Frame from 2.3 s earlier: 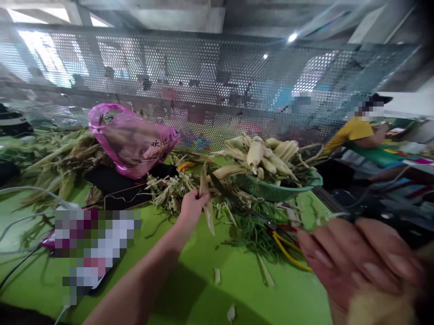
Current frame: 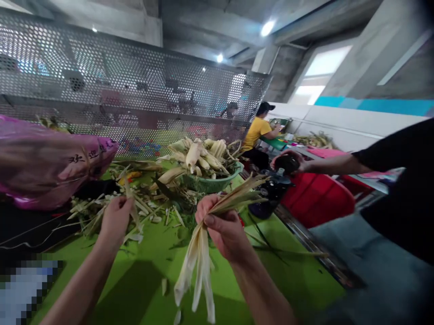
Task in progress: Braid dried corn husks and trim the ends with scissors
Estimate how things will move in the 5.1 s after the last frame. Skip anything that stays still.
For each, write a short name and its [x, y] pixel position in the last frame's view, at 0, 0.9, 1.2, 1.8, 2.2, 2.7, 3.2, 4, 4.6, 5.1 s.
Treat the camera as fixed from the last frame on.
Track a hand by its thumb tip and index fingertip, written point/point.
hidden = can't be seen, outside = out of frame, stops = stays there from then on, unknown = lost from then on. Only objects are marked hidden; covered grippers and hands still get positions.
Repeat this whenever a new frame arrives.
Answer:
bundle of dried corn husks: [206, 221] [196, 201] [193, 197] [197, 201] [181, 204] [158, 209] [139, 199] [159, 198] [179, 198] [201, 207]
right hand: [202, 219]/[206, 216] [185, 217]/[188, 197] [188, 214]/[193, 195] [178, 216]/[175, 203] unknown

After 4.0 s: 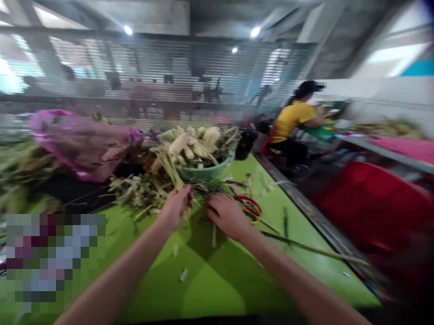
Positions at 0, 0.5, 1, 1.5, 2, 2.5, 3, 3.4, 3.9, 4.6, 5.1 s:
bundle of dried corn husks: [175, 179] [193, 181] [214, 191] [214, 190] [185, 181] [183, 187] [186, 188] [187, 187] [187, 187] [187, 185] [191, 182]
left hand: [193, 185]/[192, 188] [200, 206]/[201, 191] [213, 217]/[213, 197] [208, 207]/[207, 191] [197, 191]/[199, 191] [191, 188]/[195, 184] [194, 191]/[197, 187] [197, 192]/[200, 191] stops
right hand: [205, 210]/[202, 207] [198, 195]/[197, 188] unknown

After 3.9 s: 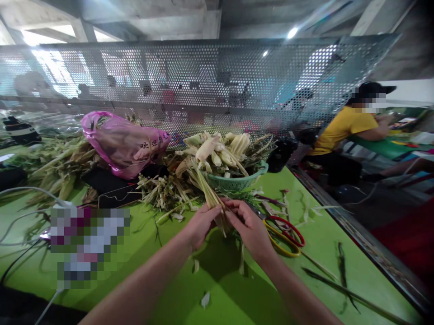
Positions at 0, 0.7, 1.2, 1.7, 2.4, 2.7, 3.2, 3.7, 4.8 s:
bundle of dried corn husks: [213, 199] [214, 196] [218, 194] [221, 196] [216, 193] [224, 198] [247, 212] [158, 165] [144, 161]
left hand: [225, 205]/[227, 202] [224, 204]/[228, 202] [226, 206]/[228, 202] [222, 207]/[229, 207] [230, 211]/[229, 204] [233, 220]/[234, 208] [240, 235]/[243, 237] [171, 169]/[172, 181] [155, 162]/[162, 175]
right hand: [227, 212]/[224, 206] [224, 215]/[223, 201] [227, 214]/[225, 201] [227, 220]/[227, 201] [225, 220]/[220, 204] [225, 214]/[225, 201] [227, 216]/[225, 220] [247, 302]/[231, 256] [174, 200]/[175, 193]

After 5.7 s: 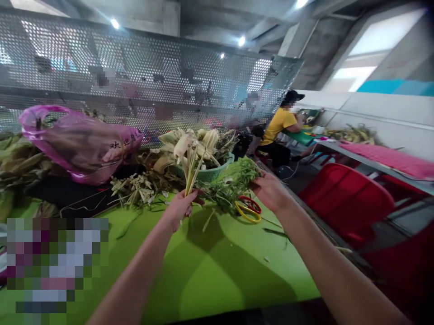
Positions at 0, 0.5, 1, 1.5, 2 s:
bundle of dried corn husks: [190, 179] [195, 182] [190, 180] [176, 172] [159, 168]
bunch of green strips: [237, 179] [303, 133] [276, 168] [256, 194] [256, 194]
left hand: [199, 192]/[201, 194] [204, 197]/[205, 195] [199, 193]/[201, 193] [188, 184]/[190, 183] [174, 177]/[178, 176]
right hand: [246, 178]/[242, 172] [313, 133]/[323, 121] unknown

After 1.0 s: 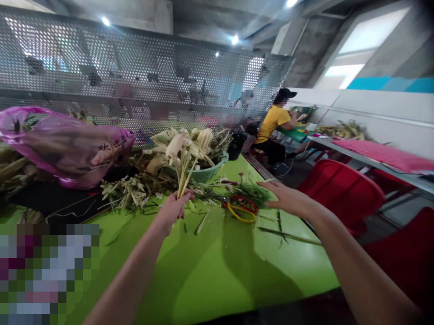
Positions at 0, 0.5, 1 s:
bundle of dried corn husks: [182, 181] [168, 173] [150, 170]
bunch of green strips: [268, 166] [250, 192] [250, 192]
left hand: [192, 194]/[194, 193] [180, 185]/[183, 184] [165, 178]/[170, 177]

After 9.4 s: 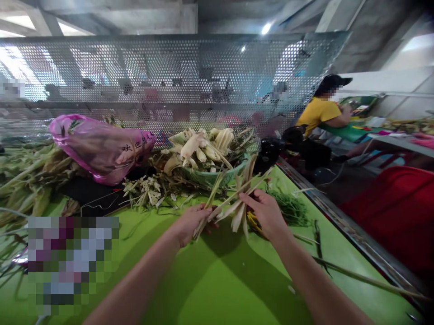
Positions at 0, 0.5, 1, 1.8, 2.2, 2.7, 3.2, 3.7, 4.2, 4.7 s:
bundle of dried corn husks: [231, 202] [225, 204] [229, 202] [201, 190] [202, 191] [209, 197] [193, 191] [193, 191] [196, 195] [204, 198]
left hand: [214, 209]/[218, 210] [215, 212]/[221, 216] [227, 222]/[221, 217] [213, 202]/[209, 202] [216, 207]/[214, 208] [221, 213]/[219, 211] [212, 201]/[208, 202] [204, 193]/[211, 194] [204, 194]/[214, 199] [206, 195]/[218, 195]
right hand: [239, 194]/[240, 197] [230, 202]/[228, 198] [231, 200]/[230, 199] [215, 217]/[220, 215] [220, 215]/[219, 218] [226, 216]/[223, 220] [229, 206]/[231, 207] [220, 212]/[223, 220] [211, 217]/[212, 222] [213, 217]/[212, 217]

